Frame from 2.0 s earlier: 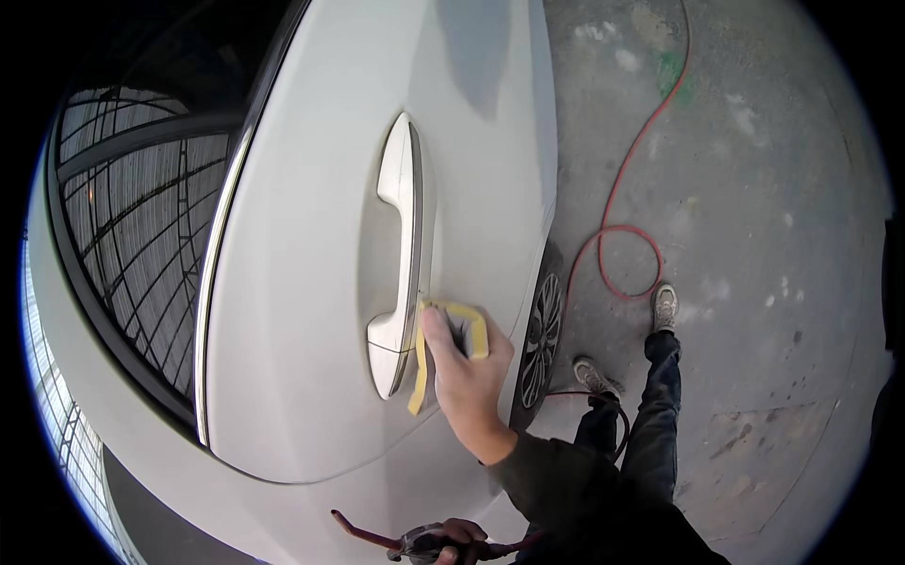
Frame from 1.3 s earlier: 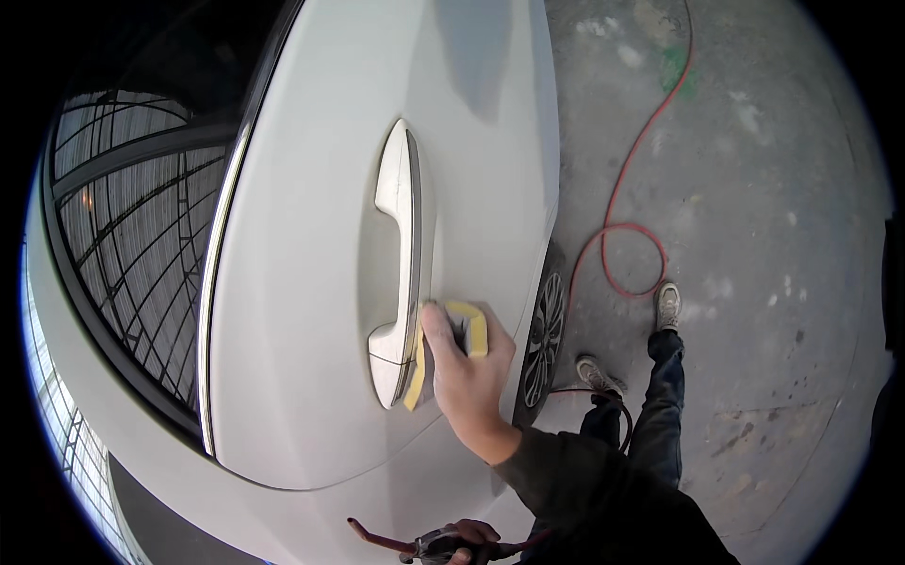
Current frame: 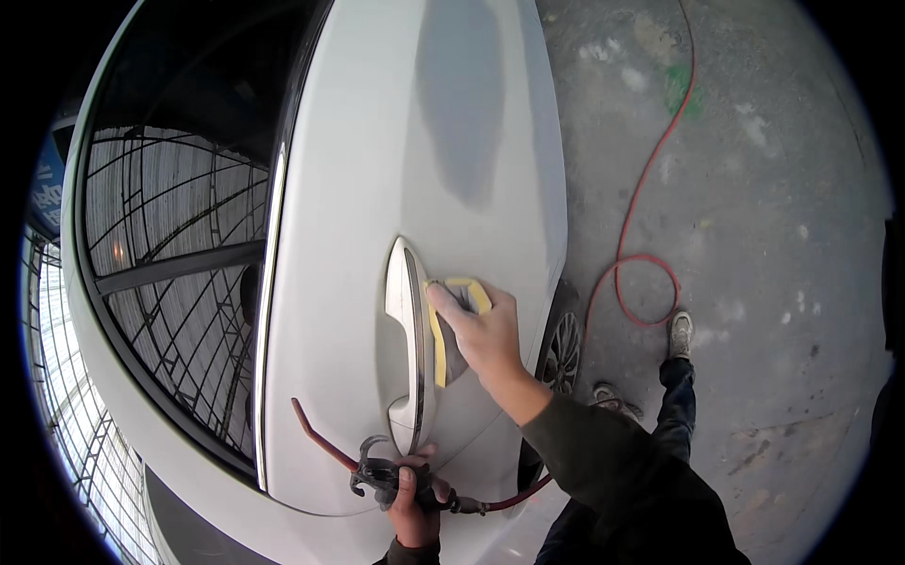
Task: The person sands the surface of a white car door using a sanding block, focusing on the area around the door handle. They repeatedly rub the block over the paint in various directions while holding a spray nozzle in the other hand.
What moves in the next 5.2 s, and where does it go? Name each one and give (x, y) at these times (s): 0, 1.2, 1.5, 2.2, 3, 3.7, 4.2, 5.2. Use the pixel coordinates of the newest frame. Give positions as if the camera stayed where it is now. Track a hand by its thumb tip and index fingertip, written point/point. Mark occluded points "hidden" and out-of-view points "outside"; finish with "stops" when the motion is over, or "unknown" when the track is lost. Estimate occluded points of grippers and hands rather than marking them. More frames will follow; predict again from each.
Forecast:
yellow and grey sanding sponge: (454, 322) (430, 244) (434, 258) (475, 381) (451, 306) (449, 322) (465, 361) (457, 418)
black air blow gun with red nozzle: (382, 476) (382, 480) (386, 480) (383, 478) (383, 477) (380, 479) (382, 481) (379, 514)
left hand: (401, 470)/(418, 462) (398, 473)/(418, 461) (406, 476)/(425, 461) (404, 475)/(421, 460) (397, 471)/(420, 459) (396, 469)/(415, 458) (394, 470)/(415, 461) (393, 510)/(412, 498)
right hand: (435, 285)/(436, 292) (431, 251)/(423, 227) (422, 256)/(418, 243) (459, 362)/(460, 347) (442, 277)/(441, 288) (435, 283)/(437, 296) (448, 330)/(448, 333) (437, 395)/(446, 390)

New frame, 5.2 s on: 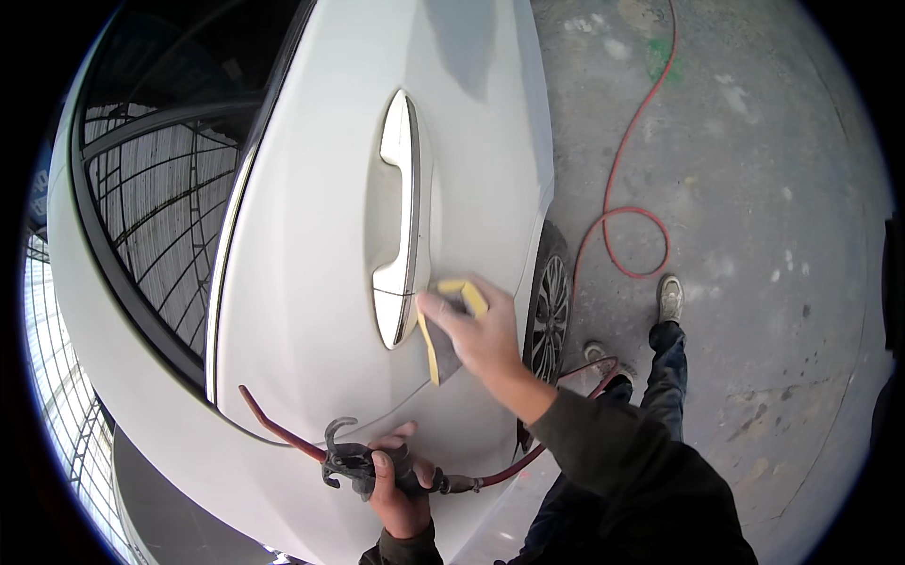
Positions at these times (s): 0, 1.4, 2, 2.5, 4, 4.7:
yellow and grey sanding sponge: (447, 322) (457, 337) (445, 289) (443, 275) (444, 255) (444, 282)
right hand: (425, 289)/(434, 293) (450, 321)/(448, 302) (437, 240)/(436, 253) (433, 225)/(433, 241) (433, 224)/(433, 236) (432, 240)/(433, 254)

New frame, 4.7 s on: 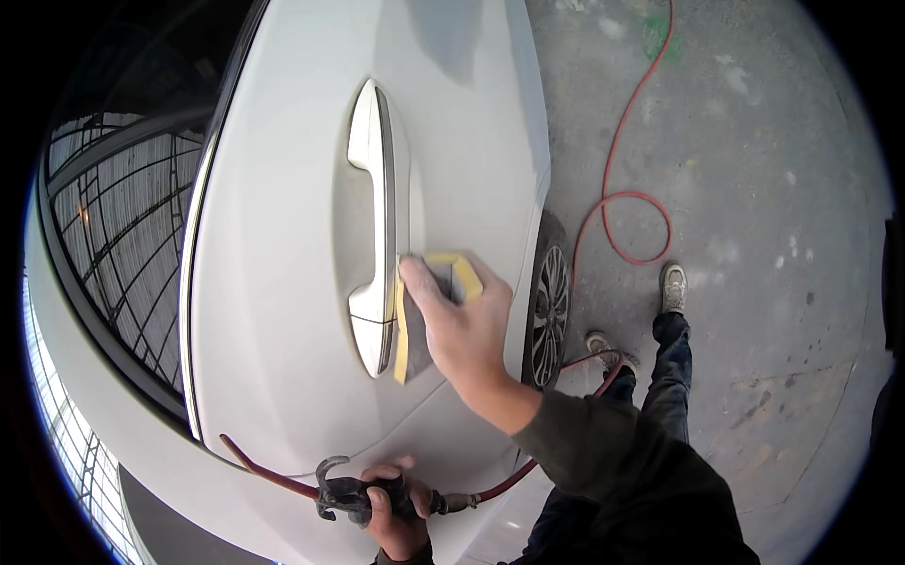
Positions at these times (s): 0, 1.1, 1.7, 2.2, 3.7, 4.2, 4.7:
yellow and grey sanding sponge: (427, 304) (471, 394) (513, 470) (482, 414) (431, 302) (431, 279) (423, 274)
black air blow gun with red nozzle: (346, 496) (354, 487) (397, 483) (374, 470) (363, 504) (357, 503) (355, 503)
left hand: (364, 492)/(389, 473) (405, 478)/(400, 460) (469, 477)/(452, 458) (438, 446)/(419, 436) (423, 483)/(400, 468) stops
right hand: (409, 258)/(413, 270) (449, 381)/(455, 366) (490, 421)/(469, 407) (483, 423)/(459, 376) (420, 255)/(417, 257) (413, 246)/(414, 251) (406, 242)/(409, 242)

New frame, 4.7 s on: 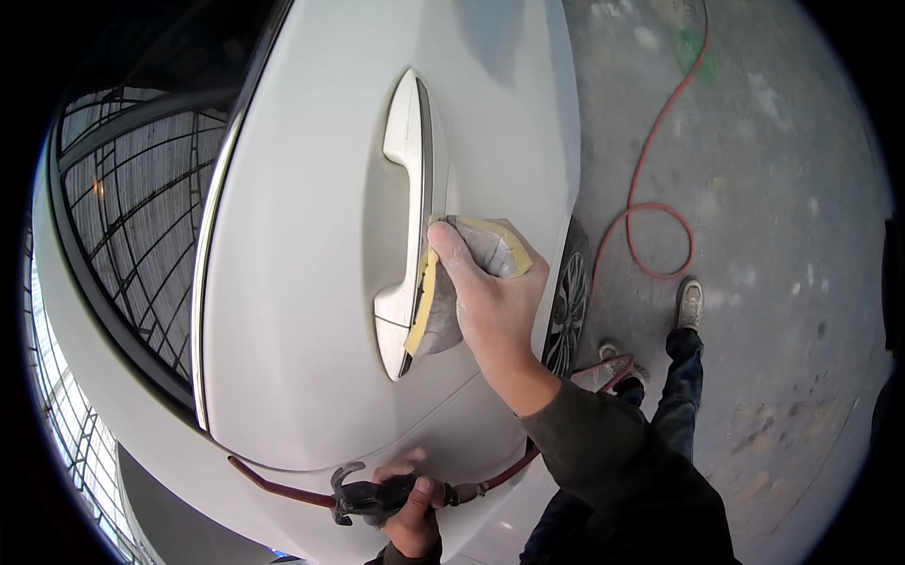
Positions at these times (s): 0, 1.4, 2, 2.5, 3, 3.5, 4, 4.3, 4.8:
yellow and grey sanding sponge: (455, 277) (486, 337) (473, 320) (552, 417) (629, 499) (447, 542) (356, 502) (343, 494) (428, 563)
black air blow gun with red nozzle: (362, 499) (357, 501) (363, 503) (413, 508) (533, 548) outside (407, 547) (369, 482) (386, 486)
left hand: (427, 485)/(404, 467) (419, 485)/(394, 467) (428, 487)/(402, 464) (456, 488)/(441, 475) (541, 539)/(531, 535) outside (409, 543)/(405, 544) (384, 494)/(380, 490) (382, 501)/(379, 488)
right hand: (441, 243)/(443, 242) (455, 316)/(465, 264) (444, 327)/(448, 241) (539, 422)/(550, 390) (594, 485)/(609, 474) (436, 540)/(443, 532) (348, 500)/(354, 495) (335, 495)/(345, 486) outside/(436, 557)

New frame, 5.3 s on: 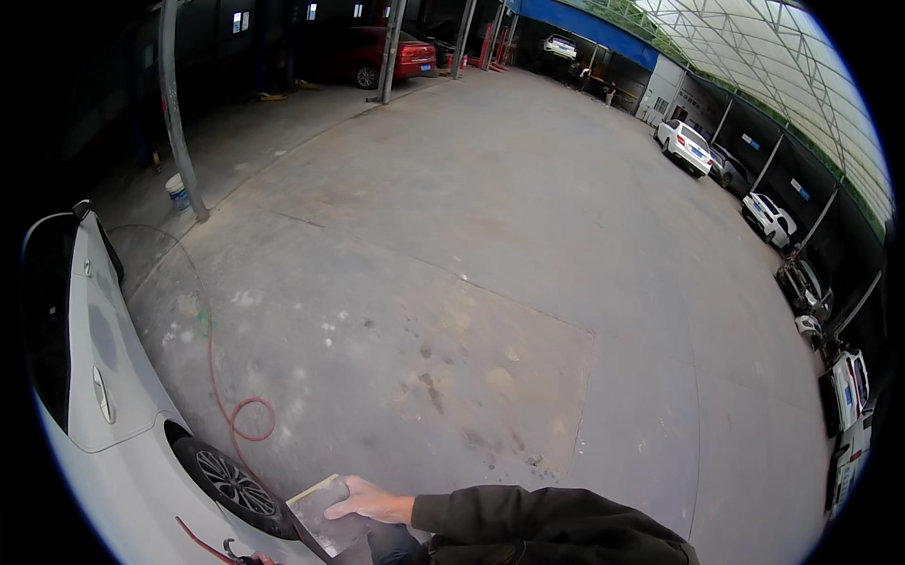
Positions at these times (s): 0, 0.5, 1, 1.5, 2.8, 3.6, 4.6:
yellow and grey sanding sponge: (325, 514) (222, 431) (192, 352) (152, 359) (132, 424) (123, 417) (120, 412)
black air blow gun with red nozzle: (238, 558) (184, 442) (157, 413) (135, 387) (104, 465) stops
left hand: (263, 556)/(255, 555) (206, 435)/(199, 432) (170, 370)/(167, 378) (150, 373)/(144, 380) (114, 459)/(118, 469) stops
right hand: (323, 512)/(315, 500) (230, 439)/(225, 424) (196, 355)/(196, 356) (148, 350)/(149, 351) (128, 413)/(128, 423) (117, 410)/(119, 415) (114, 408)/(115, 410)

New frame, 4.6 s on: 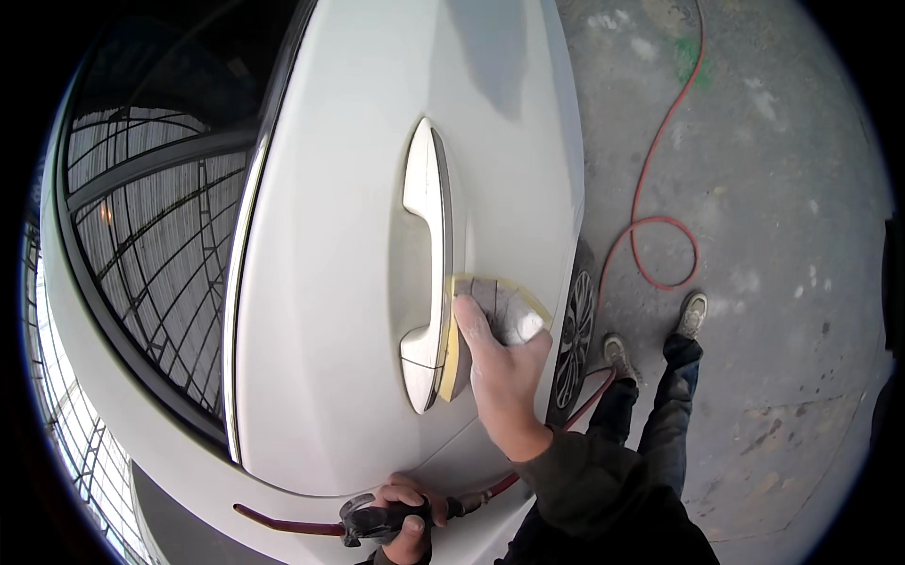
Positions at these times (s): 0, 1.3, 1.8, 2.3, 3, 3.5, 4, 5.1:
yellow and grey sanding sponge: (489, 322) (485, 317) (486, 318) (482, 335) (486, 314) (483, 316) (486, 317) (472, 293)
right hand: (466, 300)/(464, 295) (458, 297)/(457, 294) (456, 299)/(457, 290) (459, 310)/(456, 305) (457, 298)/(457, 298) (455, 300)/(454, 298) (456, 295)/(455, 293) (418, 306)/(449, 284)

